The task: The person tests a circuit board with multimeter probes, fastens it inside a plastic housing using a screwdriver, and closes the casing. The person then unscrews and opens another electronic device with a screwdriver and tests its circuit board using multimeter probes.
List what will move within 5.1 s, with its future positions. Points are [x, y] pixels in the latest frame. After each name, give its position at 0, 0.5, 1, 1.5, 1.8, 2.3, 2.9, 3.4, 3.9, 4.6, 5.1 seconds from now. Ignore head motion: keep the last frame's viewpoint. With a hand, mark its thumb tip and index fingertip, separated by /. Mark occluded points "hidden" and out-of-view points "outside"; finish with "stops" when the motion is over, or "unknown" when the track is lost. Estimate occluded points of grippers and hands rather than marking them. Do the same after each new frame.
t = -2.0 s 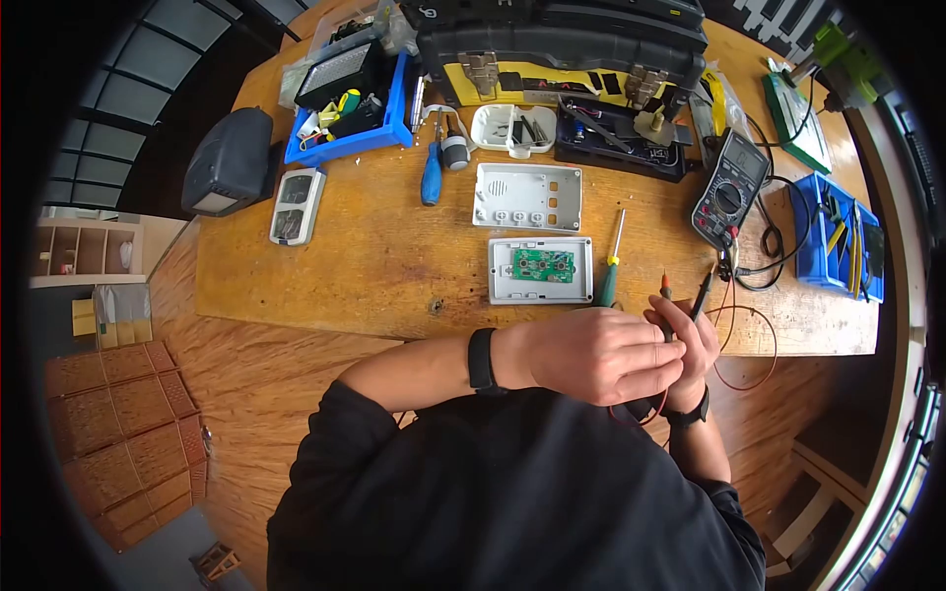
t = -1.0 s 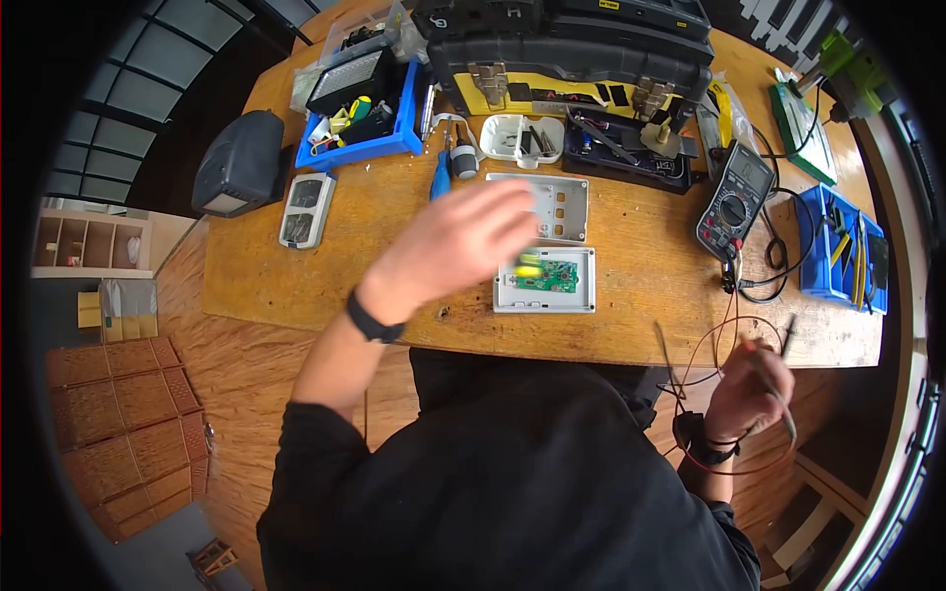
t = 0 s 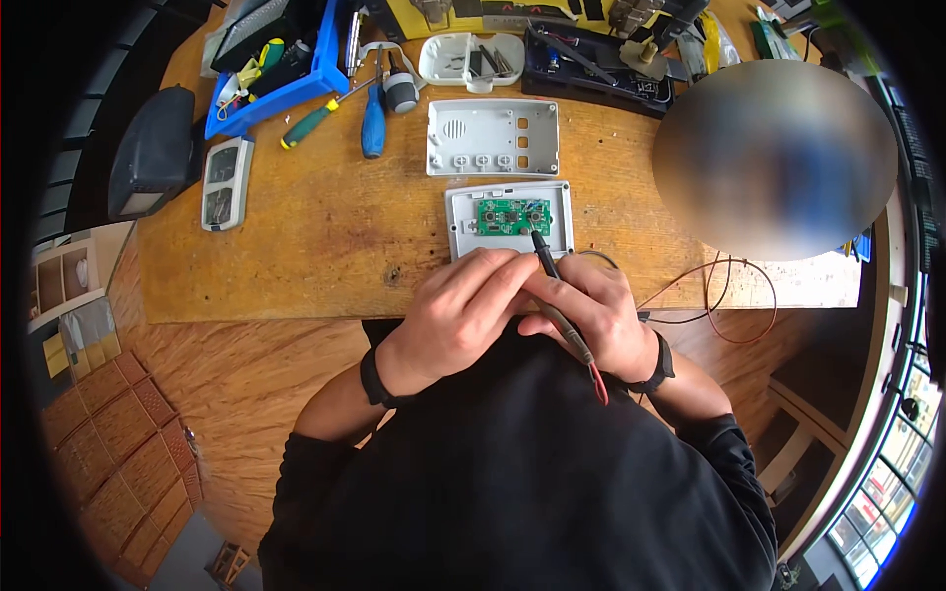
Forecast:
gray multimeter probe with red tip and lead: [559, 321] [443, 274] [442, 264] [445, 264] [446, 264] [457, 268] [462, 263] [463, 272] [459, 264] [459, 259] [452, 254]
black multimeter probe: [550, 267] [589, 267] [564, 243] [568, 258] [568, 257] [571, 257] [563, 261] [562, 258] [565, 263] [574, 273] [621, 284]
left hand: [520, 289]/[531, 254] [476, 254]/[475, 233] [491, 253]/[477, 228] [498, 253]/[480, 230] [501, 253]/[485, 230] [502, 252]/[490, 232] [486, 246]/[486, 238] [506, 255]/[500, 236] [495, 253]/[486, 234] [492, 249]/[486, 231] [481, 240]/[478, 224]
right hand: [521, 325]/[519, 275] [563, 262]/[557, 236] [528, 234]/[529, 213] [535, 243]/[539, 233] [534, 243]/[537, 234] [534, 242]/[538, 233] [536, 255]/[548, 245] [531, 250]/[541, 237] [534, 253]/[543, 240] [540, 261]/[551, 247] [589, 249]/[596, 238]

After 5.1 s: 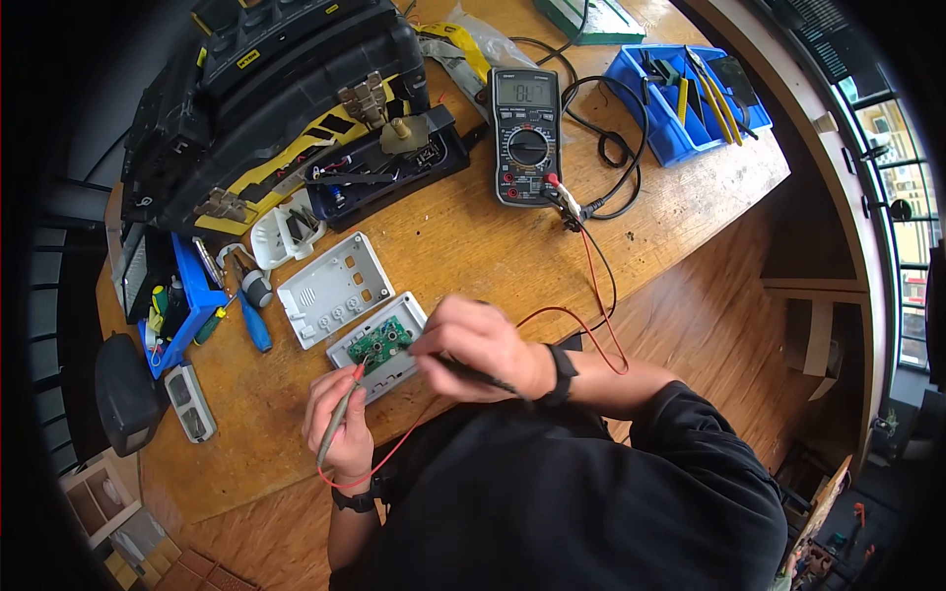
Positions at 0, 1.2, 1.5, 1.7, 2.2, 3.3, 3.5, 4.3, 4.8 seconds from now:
gray multimeter probe with red tip and lead: [341, 409] [341, 423] [340, 424] [340, 424] [370, 419] stops
black multimeter probe: [467, 371] [536, 169] [538, 172] [541, 177] [470, 344] [448, 358] [446, 360] stops
left hand: [358, 386]/[347, 377] [353, 393]/[357, 394] [354, 391]/[356, 391] [354, 394]/[357, 389] [386, 392]/[369, 384] stops
right hand: [425, 359]/[420, 351] [542, 156]/[527, 146] [548, 157]/[525, 147] [531, 157]/[521, 144] [439, 331]/[423, 331] [416, 363]/[410, 357] [411, 365]/[410, 356] [416, 374]/[413, 365] [415, 377]/[412, 365]

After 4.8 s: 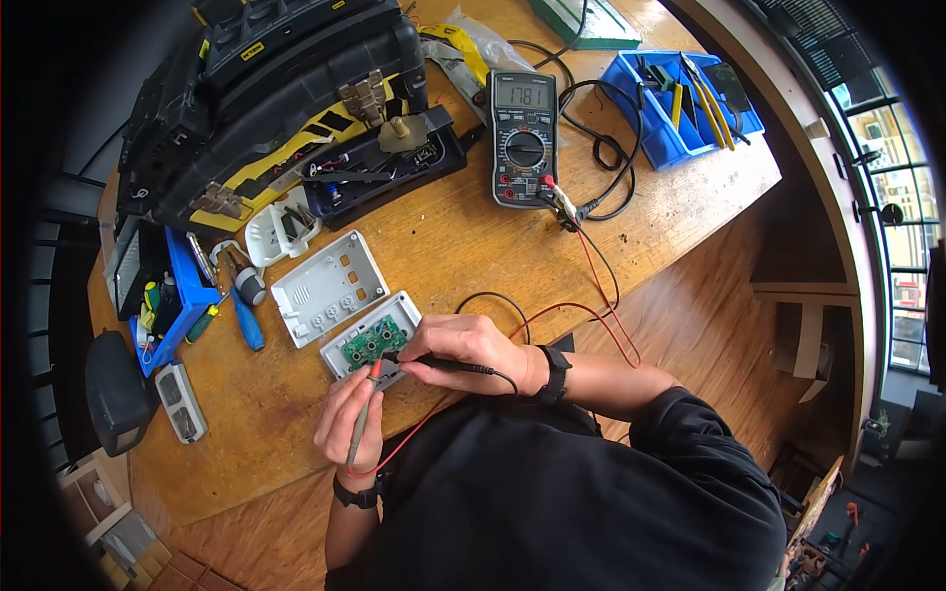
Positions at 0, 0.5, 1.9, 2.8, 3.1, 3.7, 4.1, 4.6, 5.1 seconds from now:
black multimeter probe: [446, 363] [446, 364] [448, 350] [450, 353] [450, 361] [455, 355] [450, 358] [447, 361] [502, 328]
right hand: [411, 374]/[408, 363] [412, 375]/[407, 364] [412, 352]/[415, 345] [414, 356]/[419, 349] [413, 364]/[417, 355] [416, 357]/[421, 350] [415, 363]/[418, 354] [413, 363]/[419, 355] [455, 329]/[457, 304]

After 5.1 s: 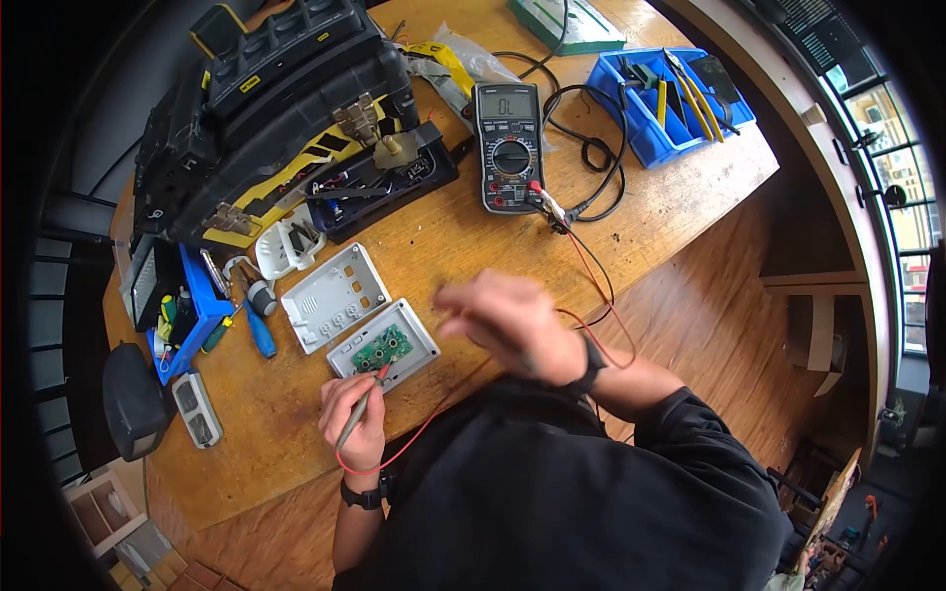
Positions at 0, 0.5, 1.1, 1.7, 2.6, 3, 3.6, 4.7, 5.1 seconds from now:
black multimeter probe: [489, 328] [552, 175] [532, 169] [524, 152] [549, 150] [540, 155] [532, 155] [440, 362] [446, 372]
right hand: [446, 331]/[446, 307] [527, 163]/[524, 143] [507, 157]/[513, 137] [506, 152]/[512, 135] [509, 165]/[528, 136] [510, 164]/[521, 139] [518, 158]/[511, 146] [418, 361]/[404, 346] [422, 376]/[403, 365]

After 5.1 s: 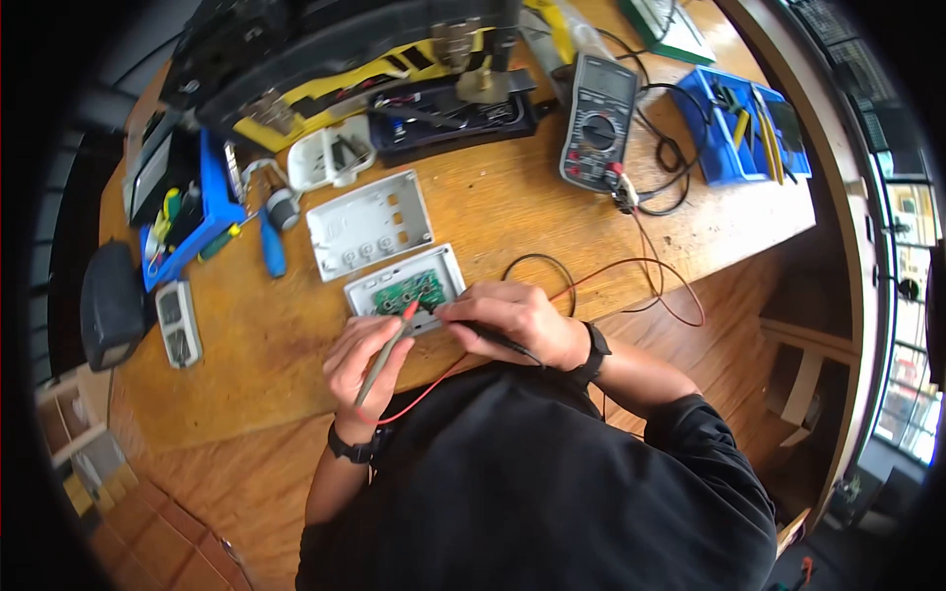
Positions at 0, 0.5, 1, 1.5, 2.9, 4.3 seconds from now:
gray multimeter probe with red tip and lead: [386, 353] [382, 351] [383, 354] [382, 350] [360, 345] [371, 342]
black multimeter probe: [486, 334] [493, 337] [497, 340] [491, 339] [480, 297] [594, 262]
right hand: [457, 332]/[442, 316] [460, 335]/[444, 318] [460, 337]/[444, 320] [461, 339]/[445, 322] [442, 302]/[446, 295] [562, 230]/[548, 219]

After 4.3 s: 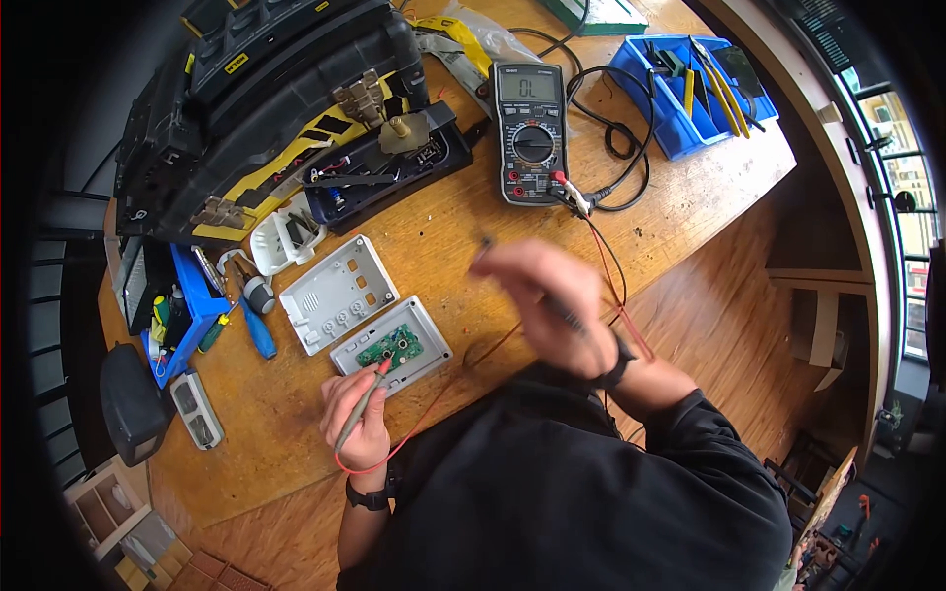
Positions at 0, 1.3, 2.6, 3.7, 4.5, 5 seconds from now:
gray multimeter probe with red tip and lead: [361, 405] [360, 410] [383, 400] [381, 405] [366, 417] [349, 420]
black multimeter probe: [540, 294] [575, 209] [505, 364] [498, 367] [504, 370] [432, 364]
left hand: [381, 385]/[371, 376] [381, 389]/[368, 379] [410, 367]/[397, 354] [410, 375]/[392, 359] [389, 382]/[375, 371] [371, 396]/[357, 389]
right hand: [502, 268]/[480, 264] [524, 183]/[512, 160] [467, 363]/[460, 347] [466, 370]/[458, 350] [467, 366]/[455, 344] [410, 368]/[393, 356]

